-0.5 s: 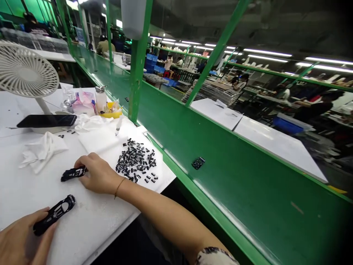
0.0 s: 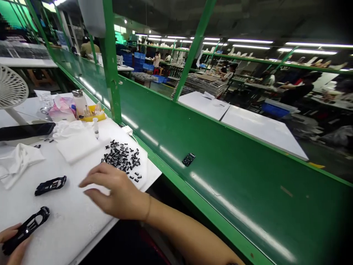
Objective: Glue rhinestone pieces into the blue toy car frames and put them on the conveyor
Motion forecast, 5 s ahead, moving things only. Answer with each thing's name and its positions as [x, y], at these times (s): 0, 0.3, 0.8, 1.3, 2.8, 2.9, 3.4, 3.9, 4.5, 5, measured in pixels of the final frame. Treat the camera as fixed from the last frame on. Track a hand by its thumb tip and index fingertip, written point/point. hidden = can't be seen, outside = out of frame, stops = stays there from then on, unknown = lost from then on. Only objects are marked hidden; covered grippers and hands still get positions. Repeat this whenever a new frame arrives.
dark blue toy car frame: hidden hidden [23, 249] [11, 250] outside outside outside [2, 261] [6, 253] [16, 251]
small black rhinestone piece: hidden hidden hidden outside [55, 207] [34, 231] [37, 228] [39, 225] [16, 239] hidden
right hand: [86, 188]/[80, 188] [117, 179]/[118, 186] [33, 195]/[45, 206] outside [53, 205]/[59, 202] [34, 227]/[40, 224] [17, 257]/[25, 262] [32, 232]/[42, 222] [19, 233]/[16, 239] [24, 233]/[21, 241]

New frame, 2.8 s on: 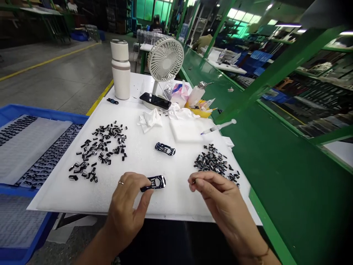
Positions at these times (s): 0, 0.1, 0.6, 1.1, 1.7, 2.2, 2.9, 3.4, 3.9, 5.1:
small black rhinestone piece: [194, 181] [185, 189] [180, 185] [175, 182] [154, 175] hidden hidden hidden hidden hidden
small black rhinestone piece: hidden hidden hidden hidden hidden hidden hidden [100, 177] [130, 200] [160, 219]
left hand: [150, 189]/[155, 186] [158, 193]/[166, 195] [174, 203]/[182, 211] [145, 190]/[146, 186] [145, 182]/[148, 178] [145, 183]/[147, 179] [120, 189]/[119, 185] [98, 176]/[94, 176] [126, 198]/[127, 205] [153, 221]/[162, 229]
right hand: [196, 179]/[194, 178] [188, 187]/[188, 187] [186, 203]/[182, 208] [175, 184]/[173, 179] [158, 173]/[154, 175] [155, 173]/[152, 177] [165, 173]/[164, 170] [178, 183]/[175, 182] [169, 202]/[164, 202] [164, 221]/[163, 226]

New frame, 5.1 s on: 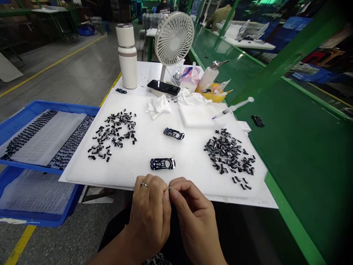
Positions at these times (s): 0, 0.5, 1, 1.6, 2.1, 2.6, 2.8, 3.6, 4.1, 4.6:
dark blue toy car frame: [163, 163] [163, 163] [162, 165] [163, 166] [163, 166] [163, 166] [163, 166] [164, 163] [175, 175] [182, 196]
small black rhinestone piece: [169, 189] [188, 178] [183, 169] [162, 159] hidden hidden hidden hidden hidden hidden
left hand: [162, 190]/[171, 197] [156, 181]/[161, 186] [160, 180]/[159, 177] [159, 166]/[156, 157] [158, 166]/[156, 159] [158, 166]/[155, 159] [158, 166]/[155, 160] [160, 169]/[155, 153] [166, 178]/[171, 167] [168, 198]/[177, 195]
right hand: [172, 190]/[171, 195] [189, 175]/[186, 178] [182, 171]/[183, 169] [165, 159]/[163, 160] [163, 159]/[161, 161] [165, 160]/[160, 159] [164, 160]/[160, 159] [168, 161]/[164, 158] [180, 177]/[177, 166] [193, 196]/[193, 190]

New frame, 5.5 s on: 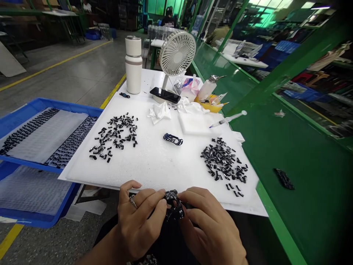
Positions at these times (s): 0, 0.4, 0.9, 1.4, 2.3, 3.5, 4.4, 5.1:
dark blue toy car frame: [174, 205] [175, 205] [175, 205] [183, 205] [183, 209] [183, 210] [187, 210] [190, 207]
left hand: [162, 204]/[166, 207] [163, 203]/[168, 206] [163, 201]/[168, 204] [166, 199]/[171, 197] [170, 211]/[173, 204] [170, 212]/[173, 202] [172, 206]/[176, 205] [179, 207]/[180, 211]
right hand: [183, 204]/[180, 218] [185, 207]/[179, 211] [185, 204]/[180, 213] [189, 209]/[192, 206] [188, 211]/[189, 214] [187, 212]/[192, 215] [195, 214]/[198, 213] [192, 209]/[203, 209]

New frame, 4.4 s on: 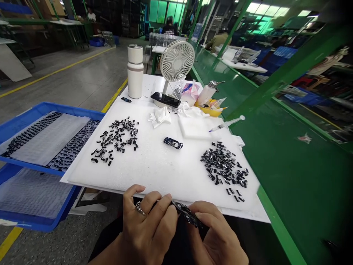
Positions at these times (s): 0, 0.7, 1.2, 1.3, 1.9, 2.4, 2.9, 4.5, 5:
dark blue toy car frame: [186, 213] [189, 211] [192, 210] [192, 210] [191, 227] [190, 230] [191, 228] hidden hidden
left hand: [171, 209]/[175, 209] [178, 211]/[179, 215] [178, 215]/[180, 221] [177, 217]/[179, 219] [175, 221]/[179, 216] [176, 220]/[177, 219] [175, 215]/[179, 215] unknown
right hand: [194, 218]/[196, 217] [192, 214]/[202, 213] [191, 211]/[199, 209] [192, 212]/[201, 210] [194, 227]/[201, 238] unknown

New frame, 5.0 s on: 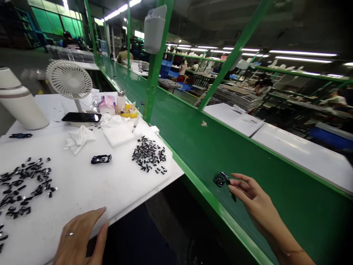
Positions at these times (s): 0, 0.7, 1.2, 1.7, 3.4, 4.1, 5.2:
dark blue toy car frame: [229, 185] [95, 195] [95, 198] [96, 203] [96, 205] [99, 203] [70, 182]
glue syringe with purple tip: [136, 124] [136, 124] [134, 120] [122, 158] hidden [122, 179] [125, 148]
left hand: [106, 220]/[109, 214] [92, 203]/[90, 187] [86, 208]/[90, 196] [92, 210]/[88, 202] [91, 216]/[89, 225] [91, 216]/[91, 228] [70, 188]/[68, 189]
right hand: [230, 185]/[232, 176] [135, 128]/[143, 118] [126, 120]/[127, 119] [121, 139]/[115, 166] unknown

